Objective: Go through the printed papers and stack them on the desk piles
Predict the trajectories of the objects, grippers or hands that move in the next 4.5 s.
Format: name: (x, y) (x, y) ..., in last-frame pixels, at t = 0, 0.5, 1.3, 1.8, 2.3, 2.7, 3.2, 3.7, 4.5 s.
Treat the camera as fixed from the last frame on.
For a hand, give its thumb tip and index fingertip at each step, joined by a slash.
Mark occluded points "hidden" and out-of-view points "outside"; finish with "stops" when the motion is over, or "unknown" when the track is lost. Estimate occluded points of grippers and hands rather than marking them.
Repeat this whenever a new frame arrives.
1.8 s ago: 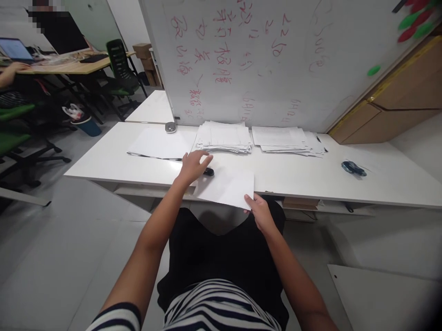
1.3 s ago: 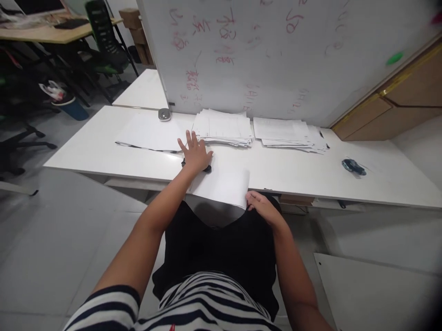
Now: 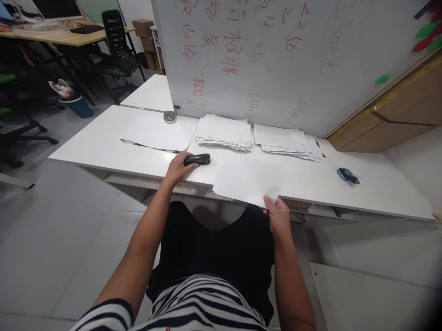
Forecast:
white paper set with blank face: (249, 180) (247, 182) (279, 177) (279, 136) stops
right hand: (266, 196)/(264, 196) (263, 198)/(261, 197) (294, 196)/(294, 195) (297, 137)/(301, 136) (258, 139)/(259, 132) (230, 143)/(232, 138) (236, 141)/(234, 138) stops

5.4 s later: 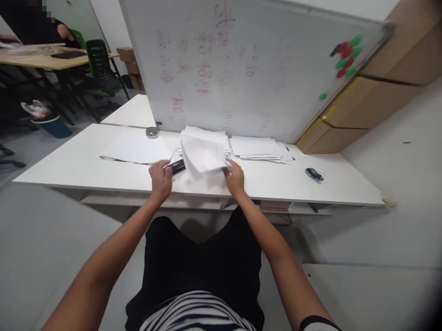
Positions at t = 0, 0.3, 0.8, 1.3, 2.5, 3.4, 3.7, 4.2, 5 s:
black stapler: (175, 167) (173, 169) (173, 169) (173, 169) (184, 167) (191, 171) (190, 171) (193, 172) (187, 170)
paper set with printed box outline: (204, 154) (211, 184) (213, 170) (209, 174) (220, 169) (214, 176) (214, 175) (215, 176) (259, 144)
left hand: (172, 168)/(176, 163) (200, 186)/(201, 186) (194, 174)/(195, 171) (194, 175)/(188, 165) (185, 171)/(182, 166) (197, 159)/(197, 156) (202, 164)/(201, 157) (193, 156)/(196, 157) (191, 172)/(186, 170)
right hand: (226, 167)/(223, 163) (237, 191)/(229, 180) (229, 178)/(246, 164) (229, 179)/(228, 178) (239, 171)/(239, 170) (231, 172)/(236, 180) (232, 174)/(236, 180) (233, 173)/(236, 179) (277, 141)/(280, 143)

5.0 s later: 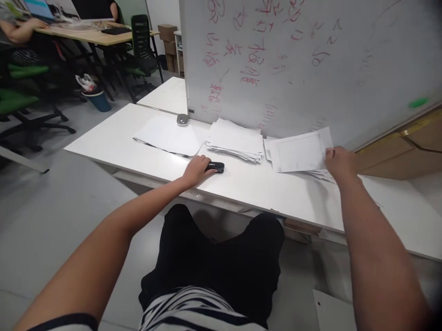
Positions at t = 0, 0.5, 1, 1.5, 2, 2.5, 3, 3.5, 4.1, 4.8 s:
right hand: (327, 152)/(329, 155) (275, 143)/(286, 137) (241, 149)/(240, 147) (244, 149)/(239, 149) (256, 147)/(253, 139) (243, 152)/(239, 147) (240, 149)/(241, 145) (243, 146)/(241, 147) (243, 151)/(241, 154) (243, 150)/(241, 154)

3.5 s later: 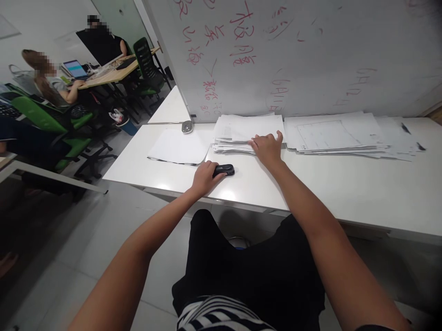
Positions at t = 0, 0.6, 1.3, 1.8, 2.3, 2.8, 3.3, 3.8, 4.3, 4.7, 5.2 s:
black stapler: (222, 170) (221, 170) (222, 170) (219, 171) (202, 188) stops
white paper set with blank face: (251, 129) (247, 131) (243, 132) (286, 136) (258, 176) (255, 170) (256, 173) (263, 167) (261, 165) (258, 171) (247, 173)
left hand: (225, 173)/(218, 168) (224, 173)/(218, 168) (224, 174)/(218, 168) (224, 173)/(218, 163) (248, 188)/(247, 174) (236, 179)/(228, 165) (240, 182)/(227, 158) (241, 185)/(242, 176) (240, 189)/(240, 172) (235, 181)/(237, 173) (238, 188)/(235, 177)
right hand: (252, 141)/(251, 142) (253, 147)/(251, 150) (253, 146)/(252, 149) (292, 183)/(294, 187) (308, 204)/(306, 190) (276, 183)/(287, 166) (291, 172)/(297, 158) (280, 170)/(300, 148) (277, 173)/(286, 161) (272, 177)/(286, 168) (275, 202)/(275, 195)

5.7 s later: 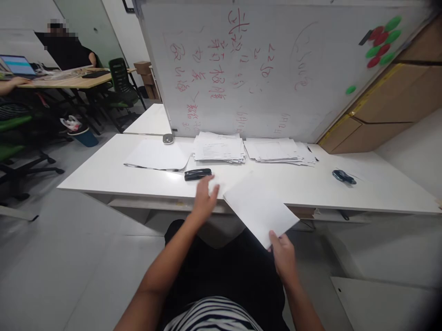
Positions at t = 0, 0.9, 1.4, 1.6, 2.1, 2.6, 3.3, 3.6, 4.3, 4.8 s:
black stapler: (198, 174) (202, 177) (202, 178) (199, 178) (199, 178) (202, 181) (204, 180) stops
white paper set with blank face: (261, 206) (230, 194) (223, 197) (226, 200) (224, 199) (235, 197) (272, 184) (279, 146) (272, 149) (272, 149)
left hand: (219, 187)/(216, 177) (206, 179)/(203, 176) (213, 163)/(211, 165) (221, 169)/(216, 163) (217, 163)/(214, 161) (203, 172)/(201, 177) (209, 186)/(202, 176) stops
right hand: (268, 229)/(267, 232) (246, 206)/(244, 207) (238, 209)/(237, 212) (238, 211)/(237, 214) (234, 214)/(233, 217) (258, 205)/(256, 208) (292, 196)/(300, 209) (296, 154)/(304, 156) (229, 153)/(231, 146) (232, 155)/(229, 153)

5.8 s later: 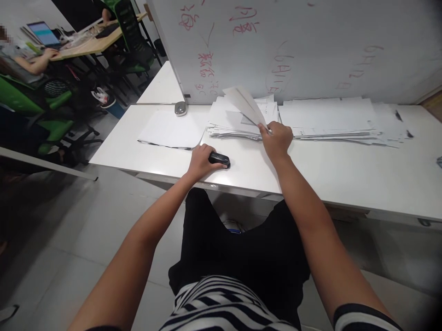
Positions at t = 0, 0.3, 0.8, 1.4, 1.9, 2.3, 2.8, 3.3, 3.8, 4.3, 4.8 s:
black stapler: (218, 159) (214, 156) (205, 154) (198, 157) (198, 157) (198, 157) (198, 157) (198, 157) (198, 157) (198, 157) (209, 152)
paper set with printed text: (245, 109) (243, 103) (249, 178) (252, 198) (258, 204) (265, 215) (255, 172) (252, 171) (250, 174) (249, 158) (252, 159)
left hand: (225, 166)/(215, 155) (224, 162)/(214, 152) (216, 160)/(213, 151) (231, 190)/(241, 189) (234, 203)/(237, 203) (231, 193)/(232, 190) (226, 168)/(225, 163) (226, 166)/(222, 157) (228, 172)/(226, 165) (233, 165)/(231, 158) (211, 149)/(206, 145)
right hand: (261, 123)/(264, 131) (264, 124)/(268, 131) (278, 199)/(270, 190) (282, 209)/(272, 201) (283, 205)/(314, 196) (302, 202)/(300, 193) (284, 175)/(282, 176) (281, 178)/(279, 183) (273, 178)/(273, 182) (276, 164)/(274, 165) (278, 160)/(276, 164)

